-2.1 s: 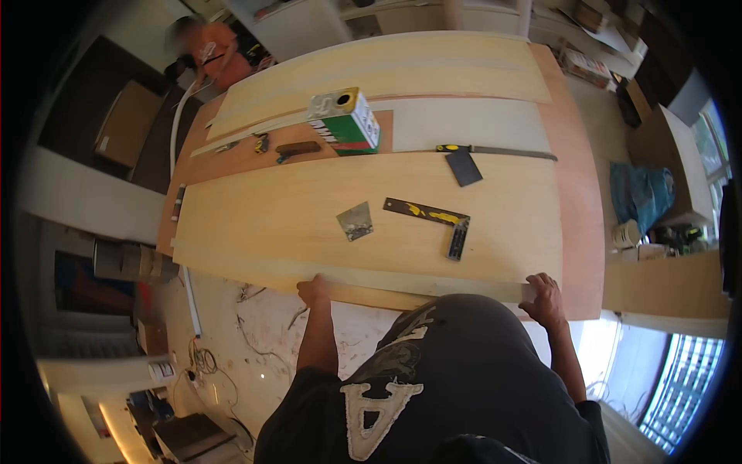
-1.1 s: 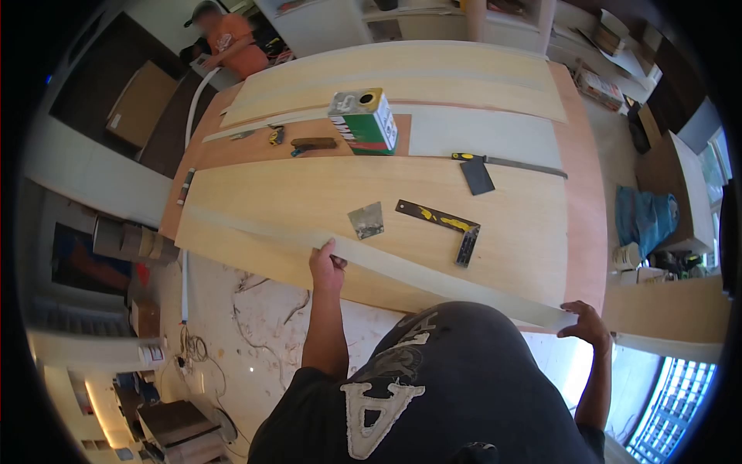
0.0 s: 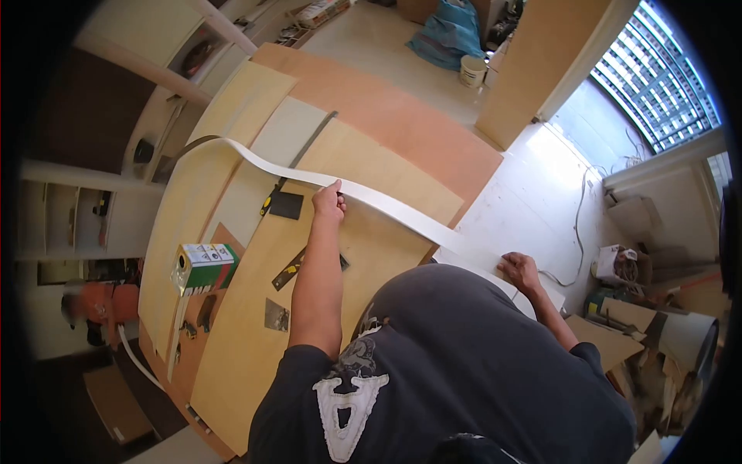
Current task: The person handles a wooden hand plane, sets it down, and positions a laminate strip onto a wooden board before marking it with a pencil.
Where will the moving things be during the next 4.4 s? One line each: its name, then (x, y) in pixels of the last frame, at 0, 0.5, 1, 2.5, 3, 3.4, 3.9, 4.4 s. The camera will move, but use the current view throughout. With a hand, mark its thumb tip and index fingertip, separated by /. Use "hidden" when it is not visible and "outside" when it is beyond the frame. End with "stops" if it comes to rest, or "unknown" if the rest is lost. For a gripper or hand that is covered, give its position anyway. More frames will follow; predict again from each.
long pale laminate strip: (345, 188) (369, 173) (374, 149) (369, 141) (373, 142) (379, 149) (376, 147) (350, 128)
left hand: (339, 179)/(337, 183) (355, 160)/(356, 169) (359, 146)/(345, 141) (348, 141)/(358, 127) (348, 144)/(356, 129) (348, 143)/(357, 129) (348, 143)/(357, 129) (324, 128)/(321, 130)
right hand: (499, 266)/(503, 261) (504, 273)/(512, 269) (458, 221)/(464, 194) (458, 218)/(463, 193) (460, 212)/(463, 190) (465, 205)/(462, 194) (434, 179)/(431, 178) (404, 159)/(405, 161)

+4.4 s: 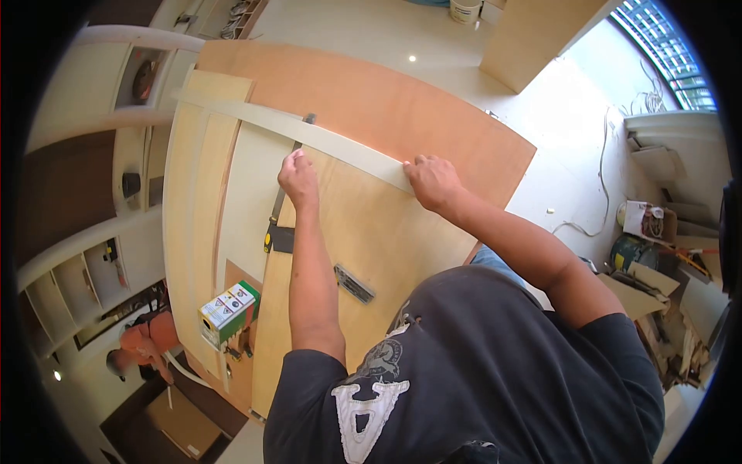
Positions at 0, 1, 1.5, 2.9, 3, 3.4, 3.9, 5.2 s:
long pale laminate strip: (336, 145) (325, 145) (329, 146) (384, 169) (383, 168) (380, 167) (380, 167) (357, 156)
yellow pencil: hidden (299, 168) (303, 154) (473, 234) (471, 233) (473, 234) (450, 224) (332, 164)
left hand: (303, 150)/(301, 150) (302, 170)/(298, 170) (307, 156)/(306, 154) (474, 234)/(472, 233) (472, 234)/(471, 232) (473, 233)/(473, 231) (451, 224)/(450, 225) (332, 160)/(331, 161)
right hand: (415, 175)/(416, 173) (412, 172)/(397, 159) (421, 182)/(397, 161) stops

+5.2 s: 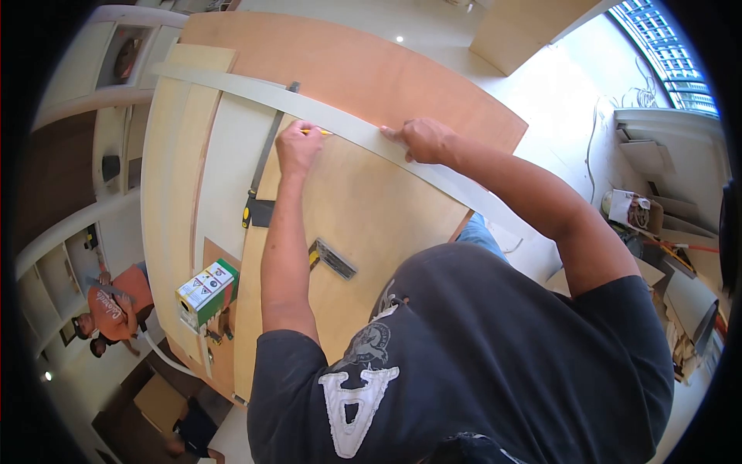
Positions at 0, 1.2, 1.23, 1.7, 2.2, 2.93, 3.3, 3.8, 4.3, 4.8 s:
long pale laminate strip: (342, 124) (343, 126) (345, 125) (354, 129) (351, 132) (298, 268) (283, 288) outside (330, 344) (364, 324)
yellow pencil: (315, 132) (422, 185) (425, 186) (329, 139) (434, 212) (286, 244) (235, 360) outside (269, 411) (326, 343)
left hand: (315, 128)/(314, 129) (435, 197)/(429, 203) (437, 197)/(431, 203) (322, 131)/(323, 135) (437, 227)/(435, 221) (260, 236)/(280, 229) (219, 251)/(224, 239) outside (278, 380)/(284, 380) (348, 340)/(326, 337)
right hand: (411, 156)/(384, 129) (412, 158)/(383, 130) (412, 158)/(383, 130) (410, 157)/(383, 131) (407, 172)/(384, 132) (433, 316)/(418, 274) (475, 333)/(473, 296) (498, 283)/(496, 264) (390, 279)/(388, 271) (463, 209)/(467, 180)

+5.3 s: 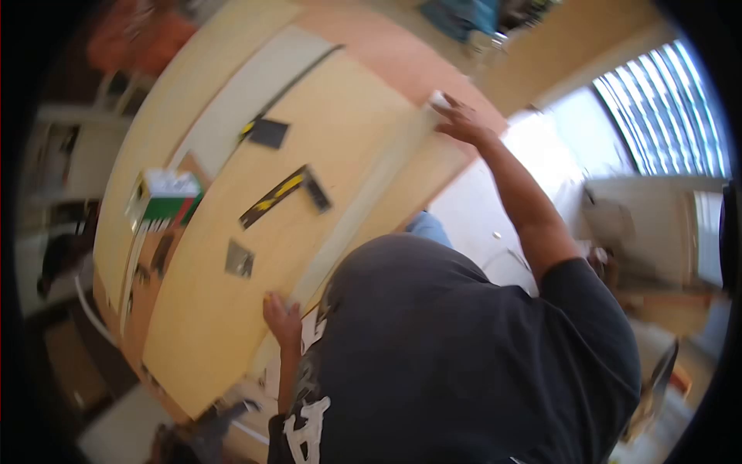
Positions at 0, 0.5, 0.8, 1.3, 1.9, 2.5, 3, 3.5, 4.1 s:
long pale laminate strip: (313, 276) (298, 302) (276, 336) (175, 393) (242, 325) (291, 295) (315, 278) (314, 276) (316, 272)
yellow pencil: (268, 297) (290, 366) (282, 382) (170, 437) hidden hidden (276, 299) (279, 292) hidden
left hand: (298, 305)/(274, 292) (271, 329)/(278, 358) (254, 360)/(259, 349) (155, 425)/(157, 430) (237, 333)/(240, 337) (276, 314)/(252, 314) (299, 306)/(281, 295) (298, 302)/(285, 288) (297, 301)/(283, 289)
right hand: (438, 128)/(434, 103) (429, 121)/(421, 100) (440, 123)/(424, 105) (429, 144)/(428, 134) (467, 128)/(469, 117) (460, 149)/(472, 126) (458, 168)/(464, 156) stops

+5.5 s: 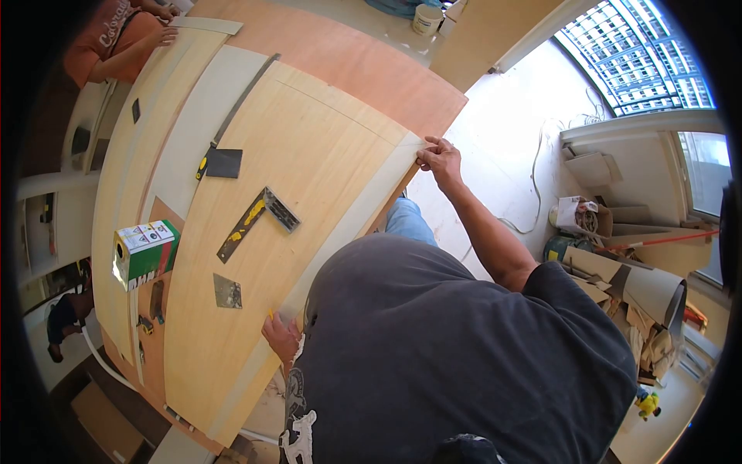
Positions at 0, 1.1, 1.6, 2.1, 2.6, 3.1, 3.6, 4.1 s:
long pale laminate strip: (299, 290) (315, 264) (302, 291) (313, 276) (316, 268) stops
yellow pencil: (271, 314) hidden (321, 246) (330, 235) stops
left hand: (291, 321)/(274, 313) (307, 281)/(306, 271) (329, 258)/(326, 247) (345, 240)/(335, 234) (350, 244)/(334, 231) stops

